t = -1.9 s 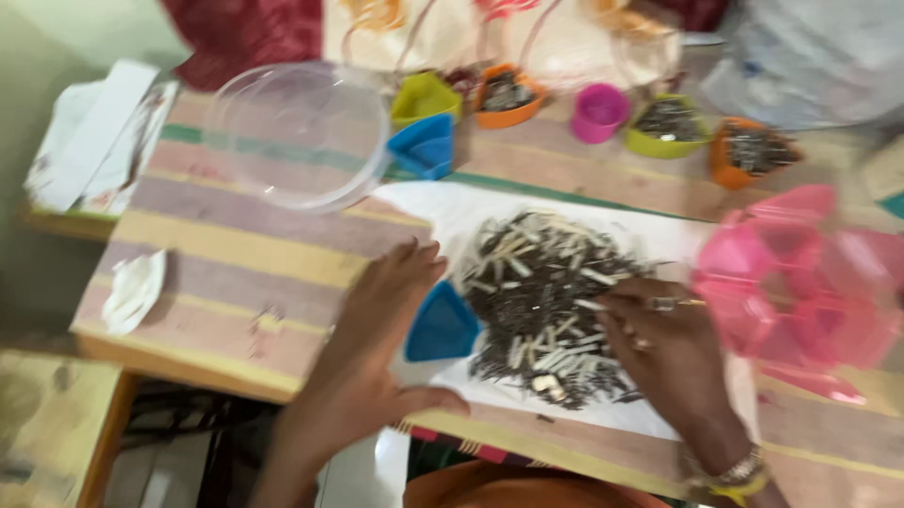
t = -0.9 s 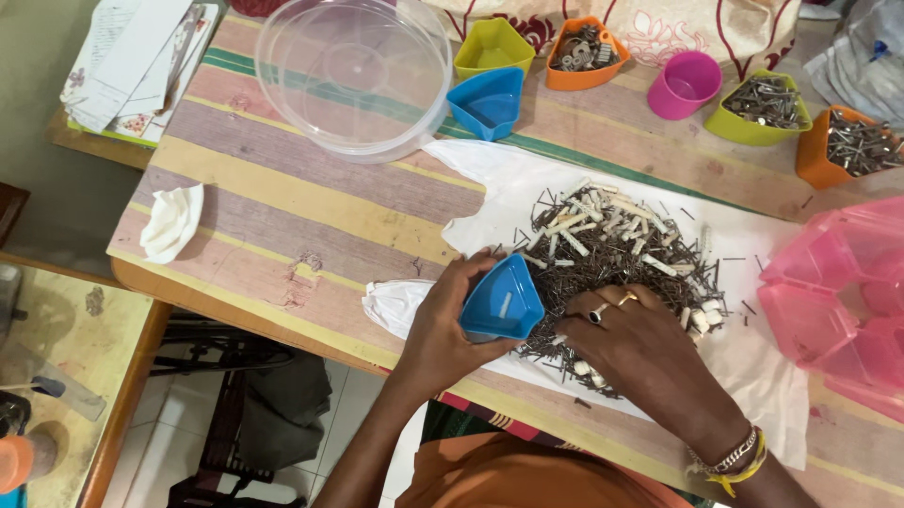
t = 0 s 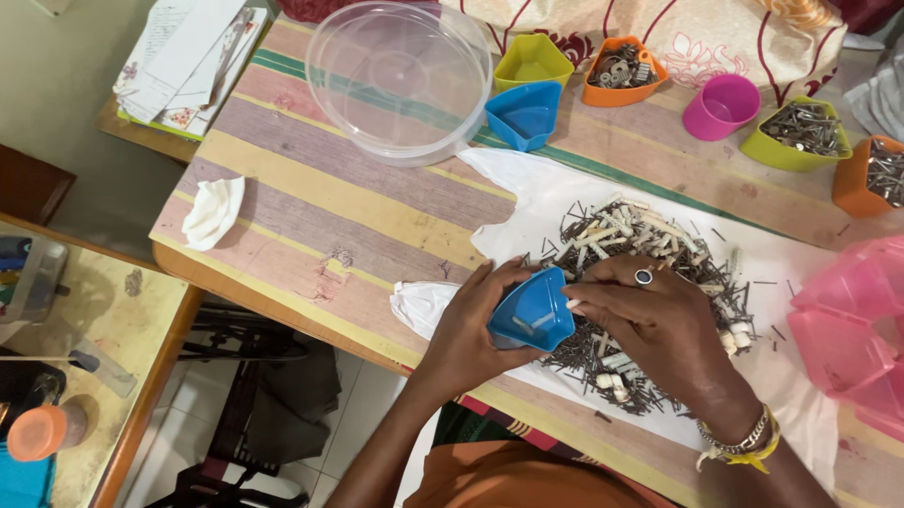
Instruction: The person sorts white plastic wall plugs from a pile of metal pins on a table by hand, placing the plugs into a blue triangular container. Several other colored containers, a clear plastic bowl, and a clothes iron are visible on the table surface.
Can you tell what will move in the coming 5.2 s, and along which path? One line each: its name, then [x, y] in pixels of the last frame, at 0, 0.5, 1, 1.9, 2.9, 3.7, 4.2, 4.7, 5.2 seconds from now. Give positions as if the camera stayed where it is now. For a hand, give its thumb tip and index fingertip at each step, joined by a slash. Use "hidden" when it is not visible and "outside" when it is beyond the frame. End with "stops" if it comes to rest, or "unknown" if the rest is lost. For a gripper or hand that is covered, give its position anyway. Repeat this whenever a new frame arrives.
white plastic wall plug: [573, 303] [502, 308] [501, 309] hidden hidden hidden hidden hidden hidden
white plastic wall plug: hidden [611, 342] [610, 351] [522, 308] hidden hidden hidden hidden hidden
left hand: [547, 357]/[531, 274] [541, 349]/[520, 263] [543, 352]/[517, 260] [545, 357]/[523, 270] [549, 359]/[531, 271] [552, 360]/[531, 271] [553, 357]/[531, 270] [551, 357]/[530, 267] [545, 347]/[521, 263]
right hand: [576, 316]/[568, 287] [636, 340]/[625, 322] [625, 359]/[619, 341] [574, 320]/[570, 293] [600, 326]/[590, 293] [633, 347]/[635, 331] [647, 339]/[648, 322] [651, 354]/[648, 336] [620, 288]/[610, 264]

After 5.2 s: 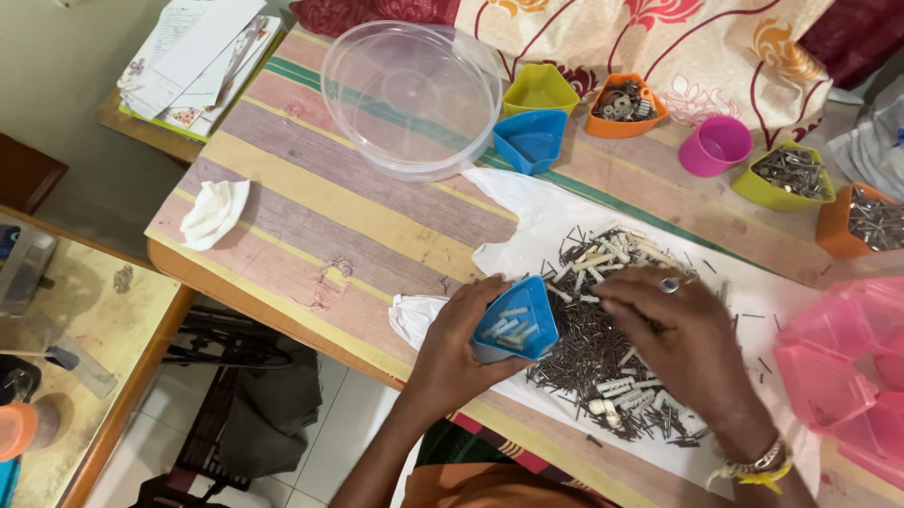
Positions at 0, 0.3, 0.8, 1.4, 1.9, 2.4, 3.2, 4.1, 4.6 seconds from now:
blue triangular container: [516, 320] [504, 312] [505, 314] [495, 306] [510, 317] [513, 319] stops
left hand: [528, 367]/[509, 284] [522, 355]/[496, 275] [521, 356]/[497, 276] [516, 347]/[482, 267] [523, 359]/[503, 279] [526, 363]/[510, 282] stops
right hand: [602, 312]/[594, 289] [563, 309]/[557, 280] [615, 333]/[604, 316] [555, 298]/[553, 286] [582, 312]/[582, 297] [612, 301]/[613, 285] [620, 324]/[617, 303] [626, 317]/[636, 303] [601, 283]/[597, 265]

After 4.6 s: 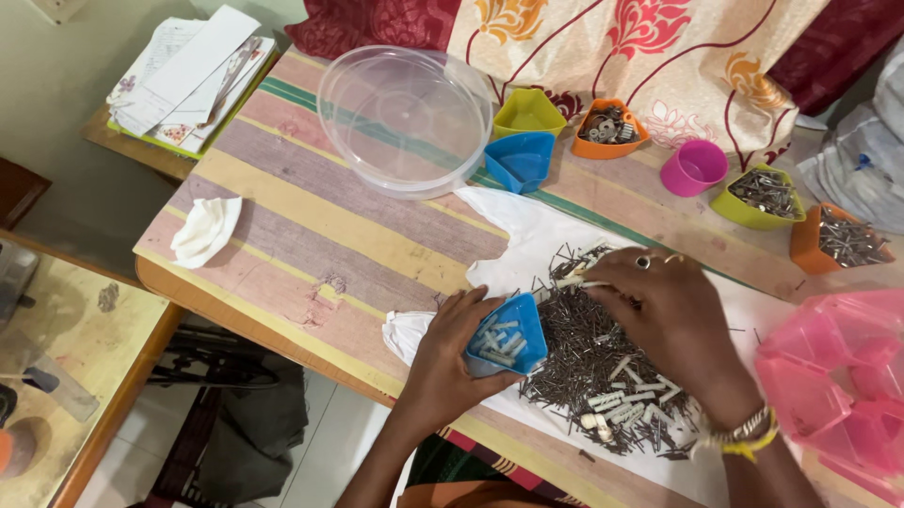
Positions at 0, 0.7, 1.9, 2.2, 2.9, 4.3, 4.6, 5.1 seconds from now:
right hand: [588, 300]/[584, 282] [617, 338]/[601, 317] [606, 343]/[598, 329] [617, 339]/[602, 316] [627, 344]/[621, 330] [568, 367]/[561, 334] [606, 331]/[590, 291] [627, 332]/[617, 309]

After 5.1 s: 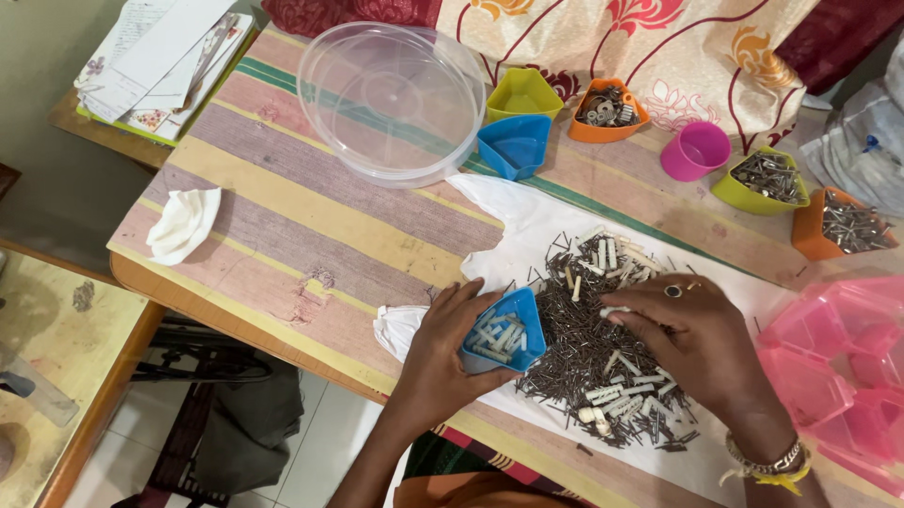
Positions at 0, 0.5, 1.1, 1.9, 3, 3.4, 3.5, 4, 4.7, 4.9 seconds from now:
right hand: [617, 324]/[607, 300] [600, 292]/[568, 274] [591, 311]/[585, 296] [615, 267]/[601, 244] [626, 248]/[594, 226] [614, 201]/[604, 189] [604, 201]/[598, 191] [596, 210]/[596, 202] [599, 211]/[607, 204] [602, 214]/[606, 214]

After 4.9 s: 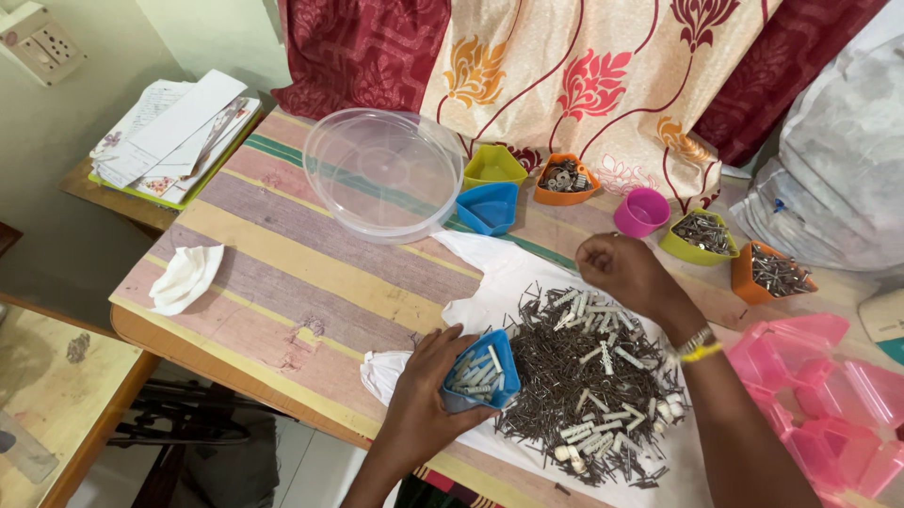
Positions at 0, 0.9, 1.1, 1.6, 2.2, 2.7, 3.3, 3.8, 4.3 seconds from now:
right hand: [576, 272]/[580, 273] [569, 281]/[569, 274] [575, 305]/[568, 297] [575, 369]/[576, 340] [612, 394]/[597, 367] [615, 392]/[598, 352] [593, 389]/[586, 359] [586, 405]/[588, 385] [582, 342]/[577, 325]

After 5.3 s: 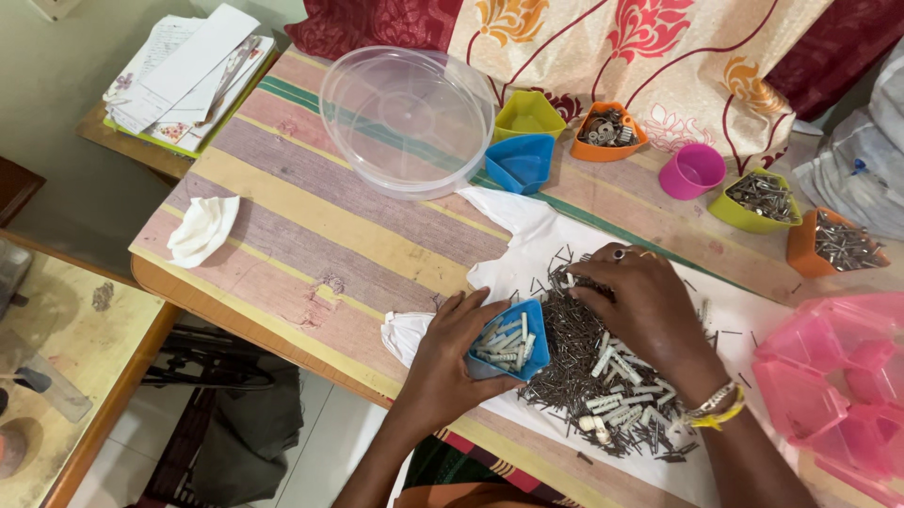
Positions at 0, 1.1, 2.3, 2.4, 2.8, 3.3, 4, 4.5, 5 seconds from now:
white plastic wall plug: hidden hidden [606, 373] [606, 373] [595, 383] [539, 352] hidden hidden hidden
white plastic wall plug: hidden hidden hidden hidden hidden hidden [633, 361] [615, 363] hidden
right hand: [574, 295]/[572, 272] [643, 351]/[639, 330] [620, 383]/[616, 347] [621, 382]/[616, 355] [620, 393]/[604, 374] [567, 366]/[560, 341] [636, 374]/[637, 357] [628, 372]/[630, 358] [584, 357]/[579, 331]

